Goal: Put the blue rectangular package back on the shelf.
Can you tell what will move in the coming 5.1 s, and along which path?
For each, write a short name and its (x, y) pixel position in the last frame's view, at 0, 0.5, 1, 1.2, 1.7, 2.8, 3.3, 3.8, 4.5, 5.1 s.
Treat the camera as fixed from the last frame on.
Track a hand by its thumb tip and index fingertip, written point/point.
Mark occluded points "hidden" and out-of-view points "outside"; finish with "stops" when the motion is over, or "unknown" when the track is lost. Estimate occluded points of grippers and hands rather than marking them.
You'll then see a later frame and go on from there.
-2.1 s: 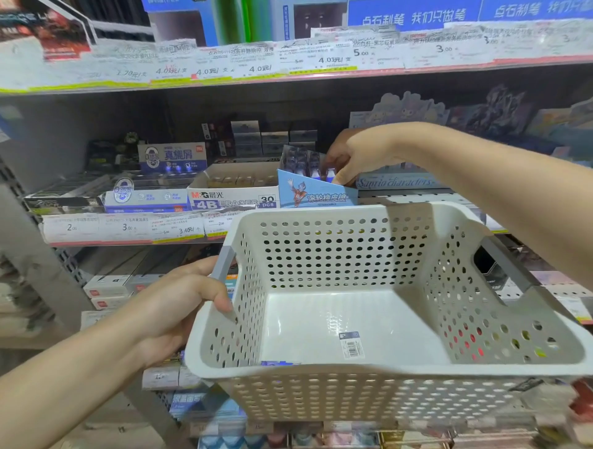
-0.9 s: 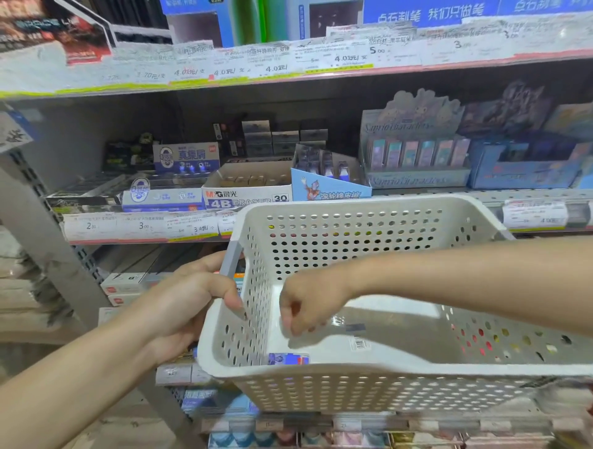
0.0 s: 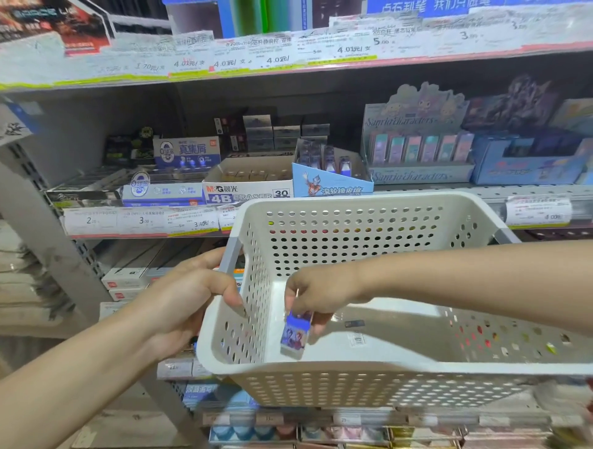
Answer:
small blue rectangular eraser package: (296, 333) (357, 188) (364, 164) (360, 169) (360, 169) hidden (362, 171) stops
small blue rectangular eraser package: hidden hidden hidden hidden hidden hidden hidden hidden (334, 214) (353, 135)
left hand: (235, 312)/(277, 262) (237, 309)/(279, 257) (238, 307)/(277, 256) (241, 297)/(268, 251) (239, 297)/(266, 253) (234, 305)/(274, 252) (231, 308)/(275, 258) (237, 308)/(281, 259) (232, 306)/(274, 255) (231, 304)/(273, 256)
right hand: (296, 306)/(293, 312) (358, 173)/(351, 177) (350, 168)/(351, 162) (354, 177)/(353, 167) (355, 173)/(351, 170) (340, 176)/(351, 177) (306, 360)/(308, 351) (294, 370)/(299, 372) (329, 210)/(307, 206) (348, 136)/(344, 132)

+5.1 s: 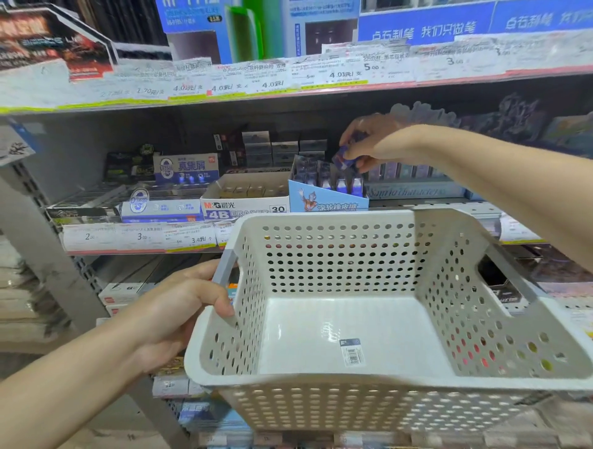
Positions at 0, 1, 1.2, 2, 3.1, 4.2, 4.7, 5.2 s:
white perforated plastic basket: (371, 318) (367, 314) (368, 314) (367, 313) (365, 312) hidden (292, 362) outside
small blue rectangular eraser package: (347, 153) (342, 148) (347, 147) (347, 157) (349, 170) hidden hidden hidden
left hand: (225, 323)/(268, 273) (220, 322)/(263, 268) (225, 314)/(256, 267) stops
right hand: (343, 153)/(339, 149) (344, 153)/(328, 145) (344, 150)/(329, 144) (339, 161)/(336, 160) (334, 167)/(332, 173) (320, 166)/(324, 142) (353, 288)/(358, 231) (540, 400)/(482, 297)

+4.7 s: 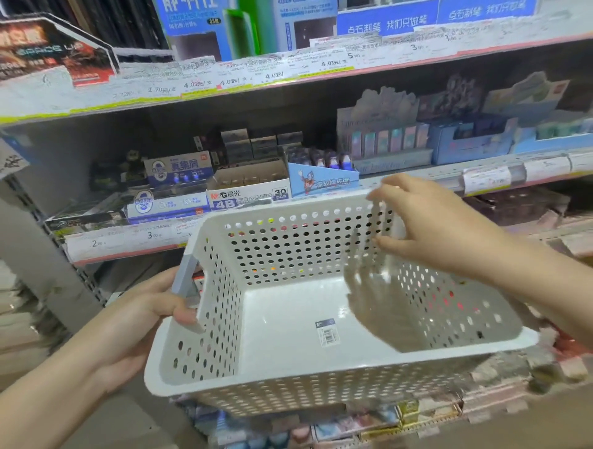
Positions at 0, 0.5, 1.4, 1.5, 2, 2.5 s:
white perforated plastic basket: (332, 301) (409, 370) outside outside outside outside
left hand: (194, 329)/(218, 264) outside/(286, 346) outside outside outside outside
right hand: (367, 237)/(362, 192) (517, 292)/(465, 227) outside/(405, 398) outside/(397, 415) outside outside

